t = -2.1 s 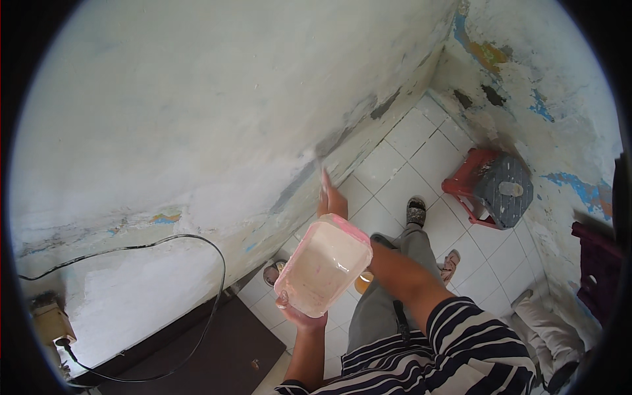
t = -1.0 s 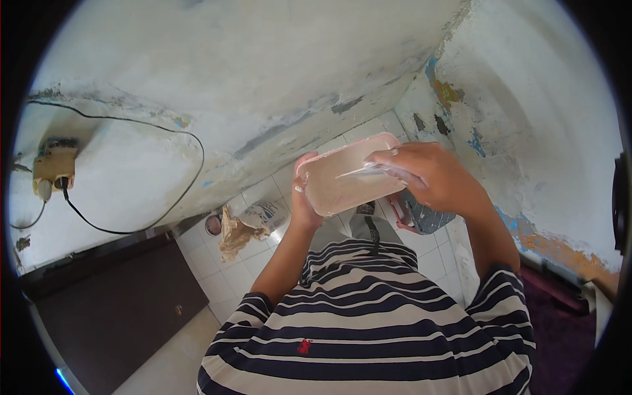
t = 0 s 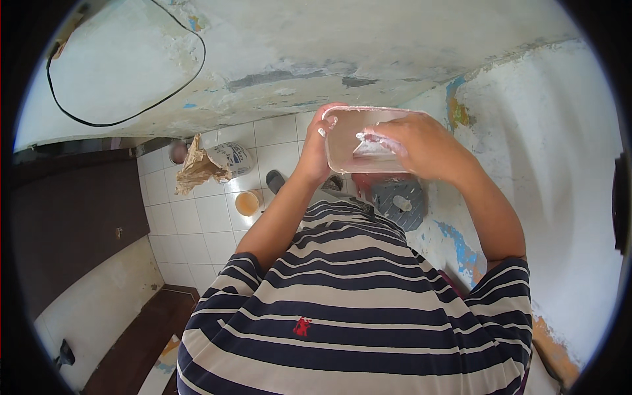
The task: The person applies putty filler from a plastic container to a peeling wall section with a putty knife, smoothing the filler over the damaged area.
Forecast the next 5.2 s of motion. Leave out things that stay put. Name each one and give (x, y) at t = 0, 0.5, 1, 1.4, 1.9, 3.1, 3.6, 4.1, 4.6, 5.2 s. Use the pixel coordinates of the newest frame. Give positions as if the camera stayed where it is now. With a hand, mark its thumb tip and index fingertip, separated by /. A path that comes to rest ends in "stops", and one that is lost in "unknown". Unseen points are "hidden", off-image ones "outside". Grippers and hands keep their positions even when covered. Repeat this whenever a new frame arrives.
pink plastic putty container: (371, 140) (372, 141) (374, 141) (379, 149) (360, 151) (268, 121) (234, 124) (229, 141) (230, 133) (233, 130)
wide putty knife: (376, 146) (377, 144) (378, 145) (382, 150) (397, 108) (328, 120) (350, 81) (362, 90) (365, 88) (353, 79)
left hand: (331, 119)/(345, 107) (335, 121)/(346, 112) (331, 117)/(349, 112) (337, 119)/(358, 121) (316, 126)/(340, 124) (236, 111)/(256, 106) (209, 122)/(228, 113) (198, 135)/(216, 129) (199, 125)/(218, 116) (200, 123)/(218, 113)
right hand: (391, 143)/(371, 131) (388, 134)/(371, 119) (382, 138)/(363, 128) (391, 135)/(370, 125) (424, 104)/(410, 82) (339, 137)/(338, 121) (337, 85)/(357, 81) (347, 89)/(368, 88) (347, 89)/(366, 86) (340, 81)/(357, 79)

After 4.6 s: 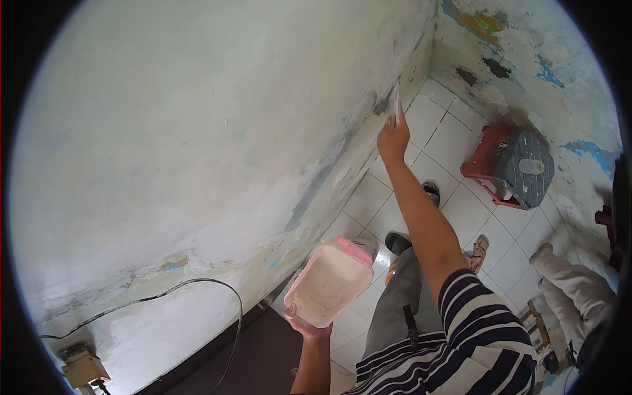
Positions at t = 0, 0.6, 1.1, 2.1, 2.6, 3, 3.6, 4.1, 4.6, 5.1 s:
pink plastic putty container: (329, 282) (328, 278) (330, 272) (333, 268) (332, 273) (330, 275) (327, 278) (330, 274) (328, 279) (333, 278)
wide putty knife: (397, 104) (377, 107) (375, 107) (361, 115) (375, 99) (374, 158) (374, 136) (366, 157) (336, 181) (332, 198)
left hand: (293, 306)/(303, 275) (291, 304)/(301, 273) (290, 297)/(300, 267) stops
right hand: (385, 123)/(395, 100) (370, 122)/(379, 103) (371, 127)/(380, 101) (355, 141)/(370, 112) (371, 120)/(387, 93) (371, 178)/(378, 148) (367, 155)/(376, 125) (363, 174)/(370, 146) (334, 206)/(337, 178) (338, 212)/(341, 193)

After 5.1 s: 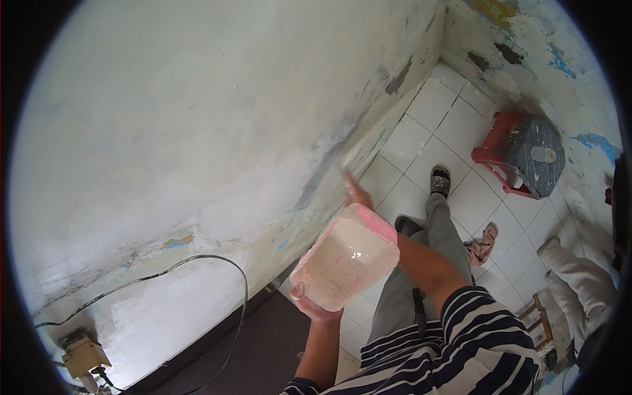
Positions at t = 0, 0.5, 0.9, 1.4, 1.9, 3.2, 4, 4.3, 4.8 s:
wide putty knife: (345, 176) (331, 193) (393, 71) (402, 88) (390, 124) (385, 81) (340, 163) (397, 81) (406, 99)
right hand: (351, 190)/(353, 171) (341, 214)/(339, 187) (388, 93)/(397, 64) (392, 109)/(409, 84) (385, 139)/(396, 111) (383, 104)/(398, 78) (347, 190)/(342, 164) (391, 103)/(403, 80) (398, 116)/(408, 95)

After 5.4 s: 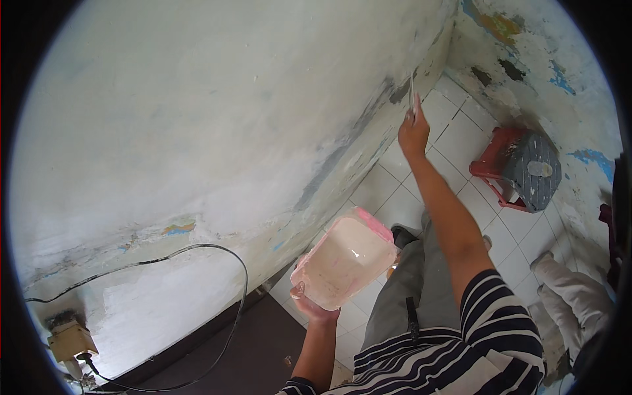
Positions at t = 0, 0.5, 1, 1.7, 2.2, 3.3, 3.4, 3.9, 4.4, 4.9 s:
pink plastic putty container: (345, 258) (351, 253) (393, 229) (456, 149) (449, 136) (502, 137) (508, 135) (519, 152) (456, 180) (381, 267)
wide putty knife: (412, 96) (394, 167) (474, 135) (502, 193) (538, 188) (536, 143) (536, 152) (538, 165) (530, 93) (430, 141)
right hand: (409, 114)/(417, 93) (400, 178)/(397, 167) (506, 156)/(496, 127) (522, 226)/(500, 220) (571, 211)/(549, 202) (539, 143)/(532, 133) (537, 153)/(531, 142) (532, 144)/(515, 142) (548, 74)/(513, 47) (454, 145)/(442, 129)

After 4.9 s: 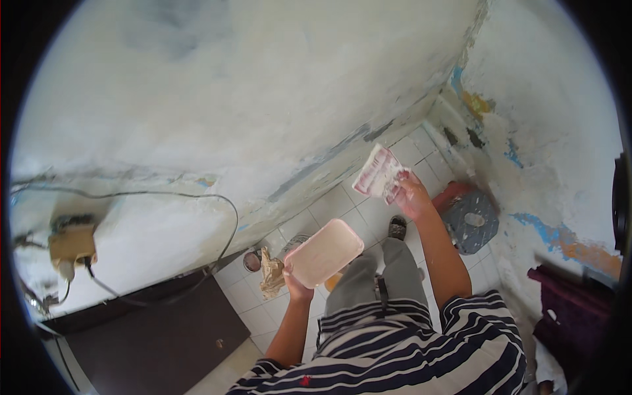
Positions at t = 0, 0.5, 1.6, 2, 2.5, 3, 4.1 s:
pink plastic putty container: (324, 254) (304, 263) (329, 241) (328, 246) (329, 246) (325, 255) (314, 266)
wide putty knife: (381, 174) (360, 137) (366, 137) (368, 151) (367, 168) (370, 154) (373, 134)
left hand: (286, 267)/(297, 248) (273, 274)/(281, 258) (299, 262)/(304, 239) (299, 265)/(302, 244) (301, 263)/(305, 243) (295, 274)/(298, 253) (285, 287)/(287, 264)
right hand: (397, 180)/(393, 168) (351, 153)/(364, 136) (356, 148)/(365, 137) (362, 164)/(374, 145) (361, 178)/(369, 164) (364, 168)/(376, 148) (360, 154)/(377, 138)

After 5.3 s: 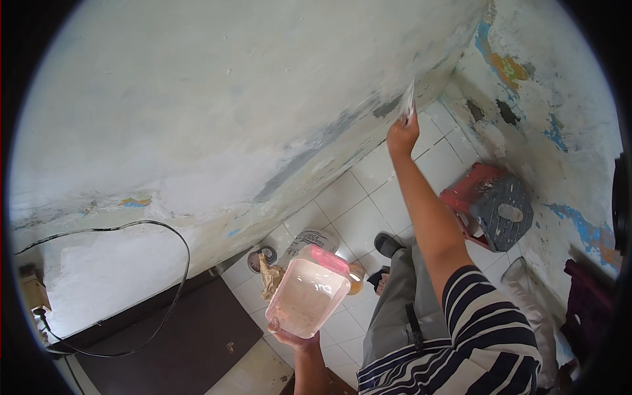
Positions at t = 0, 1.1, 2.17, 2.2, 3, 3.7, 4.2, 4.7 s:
pink plastic putty container: (308, 293) (317, 291) (323, 288) (323, 287) (374, 239) (424, 154) (429, 159) (432, 166)
wide putty knife: (408, 102) (343, 161) (342, 154) (334, 161) (462, 151) (483, 186) (531, 212) (567, 135)
left hand: (276, 322)/(280, 286) (280, 318)/(286, 288) (283, 316)/(293, 283) (283, 315)/(293, 282) (331, 268)/(338, 235) (352, 209)/(357, 178) (364, 214)/(372, 187) (376, 214)/(375, 198)
right hand: (402, 119)/(414, 101) (345, 181)/(349, 157) (354, 166)/(354, 148) (348, 175)/(346, 158) (483, 173)/(475, 150) (507, 223)/(482, 216) (562, 231)/(539, 232) (586, 128)/(572, 106)

